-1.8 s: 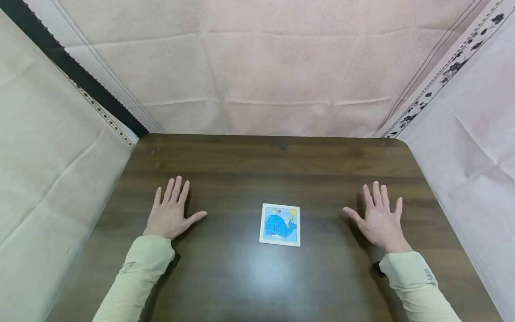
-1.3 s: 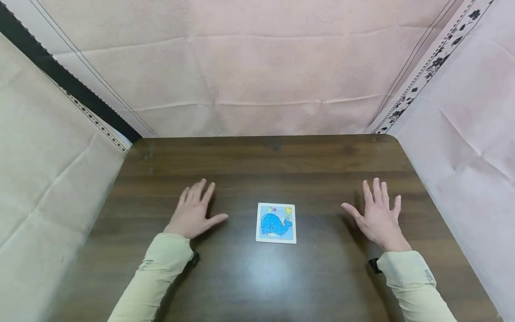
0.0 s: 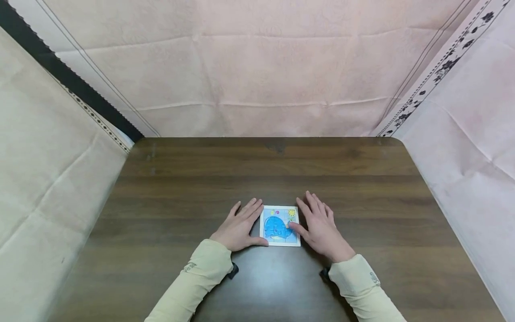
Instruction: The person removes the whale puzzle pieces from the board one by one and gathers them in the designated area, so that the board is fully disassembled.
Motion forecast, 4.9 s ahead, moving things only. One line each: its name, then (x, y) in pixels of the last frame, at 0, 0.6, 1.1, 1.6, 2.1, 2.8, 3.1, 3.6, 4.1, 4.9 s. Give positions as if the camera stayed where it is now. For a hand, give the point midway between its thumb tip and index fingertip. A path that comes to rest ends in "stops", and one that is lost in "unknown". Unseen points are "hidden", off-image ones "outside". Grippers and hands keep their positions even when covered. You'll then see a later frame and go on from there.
right hand: (291, 213) (271, 218) (267, 217) stops

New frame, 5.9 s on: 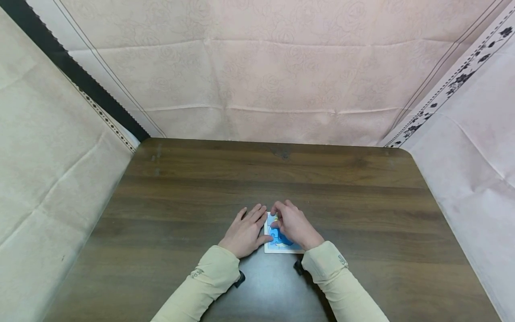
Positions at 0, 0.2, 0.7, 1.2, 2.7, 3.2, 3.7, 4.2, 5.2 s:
light blue corner puzzle piece: (272, 220) (272, 220) (272, 219) (272, 220) (273, 223) (273, 225) (273, 225) (273, 224) (283, 214)
right hand: (271, 221) (270, 220) (270, 220) (270, 220) (271, 222) (271, 225) (271, 225) (271, 222) (283, 210)

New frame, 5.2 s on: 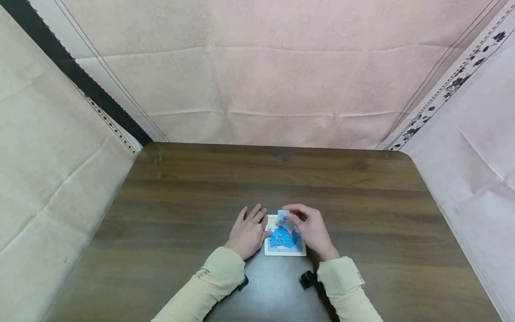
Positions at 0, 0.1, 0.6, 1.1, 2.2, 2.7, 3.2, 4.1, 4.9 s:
light blue corner puzzle piece: (283, 216) (290, 213) (328, 214) (337, 218) (336, 222) stops
right hand: (283, 212) (291, 210) (330, 213) (339, 217) (338, 220) stops

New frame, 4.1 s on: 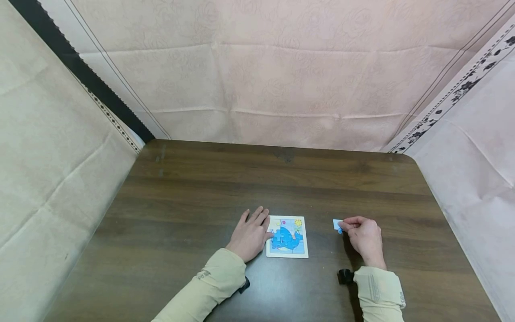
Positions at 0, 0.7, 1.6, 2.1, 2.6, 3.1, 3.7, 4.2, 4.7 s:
right hand: (340, 224) (341, 223) (333, 217) (319, 220) (310, 221) (307, 222) (299, 223) (290, 227) (287, 228)

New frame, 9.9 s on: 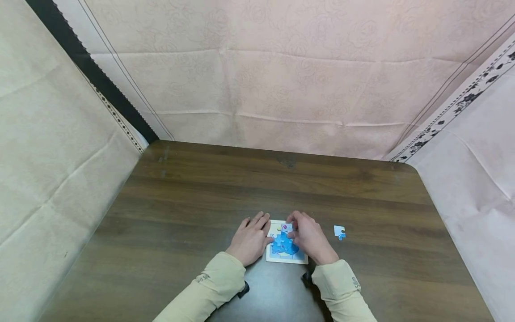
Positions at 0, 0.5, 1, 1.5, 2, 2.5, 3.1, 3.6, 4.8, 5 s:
puzzle piece with pink spot: (286, 228) (287, 228) (288, 229) (289, 229) (289, 229) (299, 228) (319, 228) (336, 229) (358, 233) (357, 234)
right hand: (286, 231) (287, 229) (287, 231) (288, 231) (287, 228) (300, 228) (321, 227) (337, 226) (360, 229) (360, 230)

